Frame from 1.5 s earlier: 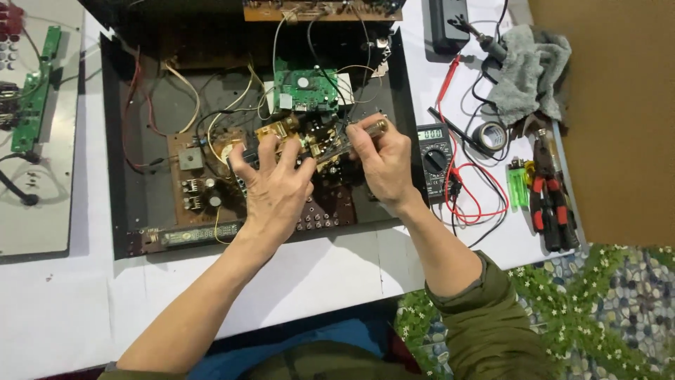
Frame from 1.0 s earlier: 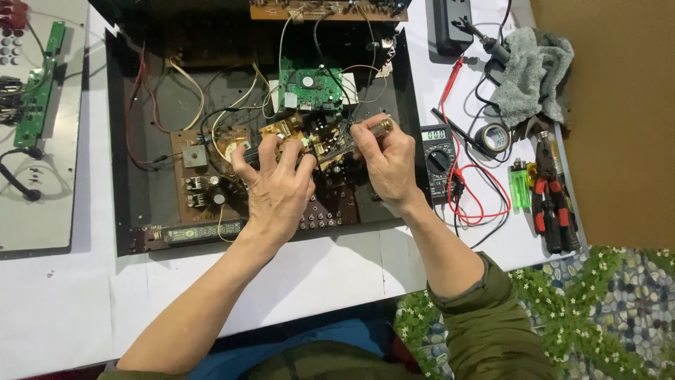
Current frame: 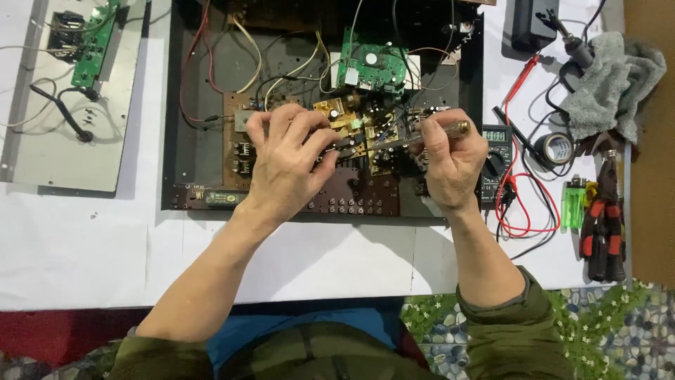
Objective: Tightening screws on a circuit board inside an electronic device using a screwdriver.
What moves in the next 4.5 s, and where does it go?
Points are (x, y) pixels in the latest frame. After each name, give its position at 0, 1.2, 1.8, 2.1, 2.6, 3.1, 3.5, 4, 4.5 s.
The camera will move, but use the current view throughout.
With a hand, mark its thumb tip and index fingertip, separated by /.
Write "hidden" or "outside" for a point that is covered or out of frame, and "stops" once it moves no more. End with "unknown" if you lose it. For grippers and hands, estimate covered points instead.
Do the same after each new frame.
clear-handled tester screwdriver with brass cap: (413, 139) (401, 141) (403, 141) (403, 141) (406, 139) (439, 132) (462, 130) (454, 127) (454, 127)
right hand: (426, 117)/(417, 130) (408, 123)/(405, 131) (411, 123)/(406, 134) (412, 123)/(407, 135) (415, 121)/(409, 131) (452, 111)/(442, 121) (473, 108)/(463, 119) (461, 106)/(450, 118) (463, 105)/(452, 117)

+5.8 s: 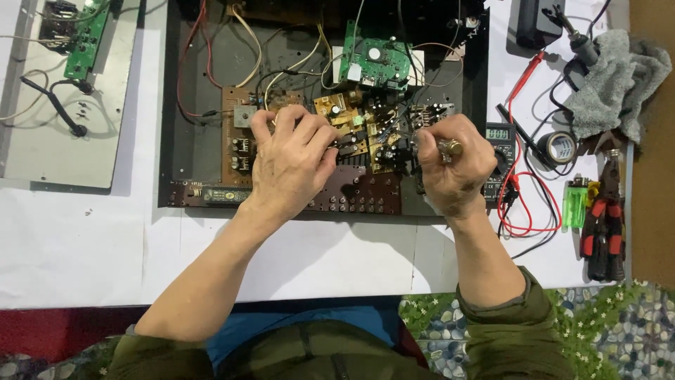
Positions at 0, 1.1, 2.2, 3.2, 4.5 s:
clear-handled tester screwdriver with brass cap: (439, 149) (455, 137) (435, 138) (407, 145) (407, 142)
right hand: (424, 128)/(423, 136) (448, 115)/(444, 124) (446, 124)/(437, 132) (412, 126)/(409, 134) (413, 124)/(410, 133)

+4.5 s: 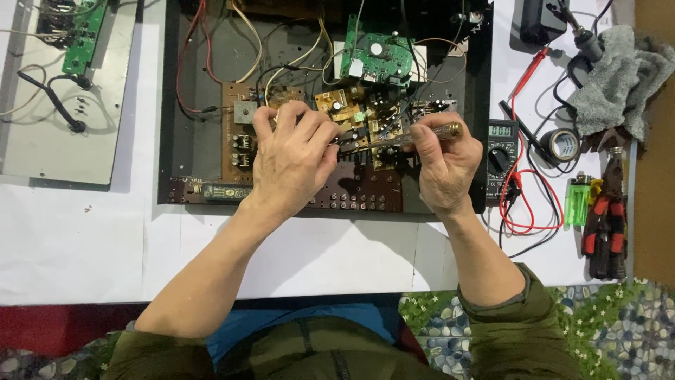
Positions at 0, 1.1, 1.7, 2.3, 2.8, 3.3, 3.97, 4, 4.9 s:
left hand: (331, 144)/(335, 136) (333, 142)/(333, 138) (333, 142)/(334, 137) (333, 143)/(334, 138) (333, 143)/(333, 138) (333, 142)/(333, 138) (338, 154)/(342, 133) (339, 155)/(344, 133) (345, 147)/(351, 141)

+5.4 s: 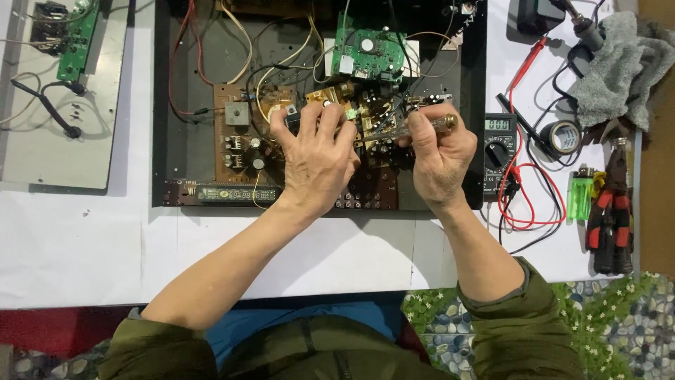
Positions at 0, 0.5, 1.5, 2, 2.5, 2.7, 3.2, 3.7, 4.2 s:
clear-handled tester screwdriver with brass cap: (406, 131) (406, 131) (428, 122) (444, 119) (435, 123) (435, 123) (452, 115) (451, 113) (464, 120)
left hand: (338, 144)/(345, 137) (339, 145)/(344, 137) (346, 151)/(347, 144) (355, 162)/(362, 142) (354, 164)/(362, 145) (354, 164)/(362, 145) (357, 164)/(361, 144) (357, 162)/(362, 145) (354, 153)/(363, 137)
right hand: (415, 112)/(407, 125) (412, 113)/(404, 125) (443, 102)/(433, 113) (458, 98)/(446, 108) (445, 105)/(436, 116) (444, 103)/(433, 114) (466, 94)/(451, 105) (459, 93)/(449, 105) (478, 103)/(465, 105)

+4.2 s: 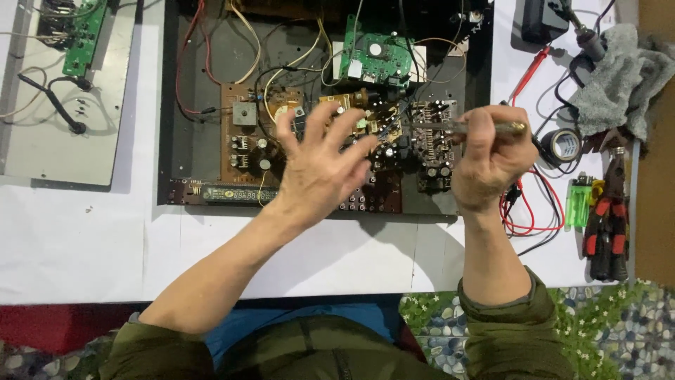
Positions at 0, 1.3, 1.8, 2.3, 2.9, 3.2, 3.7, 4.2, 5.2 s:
clear-handled tester screwdriver with brass cap: (470, 127) (414, 138) (412, 138) (432, 133) (441, 132) (437, 129) (470, 121) (458, 122) (446, 134)
left hand: (360, 156)/(370, 140) (335, 158)/(345, 138) (335, 158)/(344, 138) (346, 154)/(345, 136) stops
right hand: (485, 110)/(472, 112) (424, 120)/(417, 130) (418, 120)/(415, 129) (441, 115)/(432, 126) (444, 114)/(437, 122) (444, 111)/(436, 121) (481, 100)/(464, 108) (466, 101)/(459, 113) (443, 116)/(436, 124)

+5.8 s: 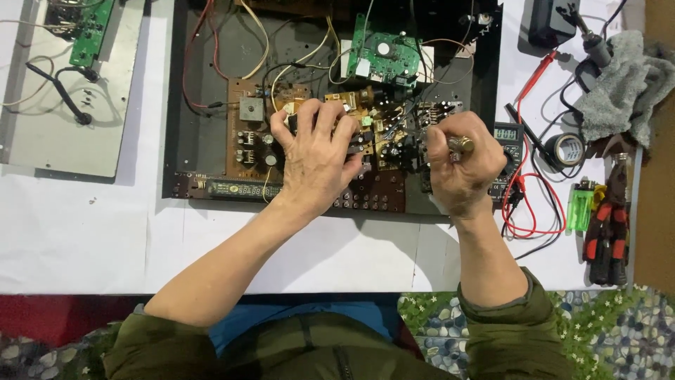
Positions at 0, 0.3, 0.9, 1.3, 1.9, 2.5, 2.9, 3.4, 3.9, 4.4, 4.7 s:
clear-handled tester screwdriver with brass cap: (445, 144) (449, 138) (440, 134) (432, 126) (436, 137) (337, 174) (362, 167) stops
left hand: (353, 152)/(351, 135) (351, 152)/(351, 134) (345, 154)/(345, 131) (293, 123)/(290, 112) (287, 133)/(286, 127) (280, 161)/(280, 143) (300, 172)/(283, 169) (297, 173)/(282, 177) (301, 170)/(288, 151) (304, 167)/(302, 129) (285, 139)/(276, 120)
right hand: (433, 125)/(431, 132) (441, 123)/(437, 131) (468, 112)/(447, 124) (450, 96)/(430, 114) (458, 113)/(437, 123) (317, 167)/(319, 165) (367, 154)/(360, 159) (368, 158)/(365, 160) (364, 162)/(361, 165) (363, 160)/(360, 165) (366, 155)/(361, 160)

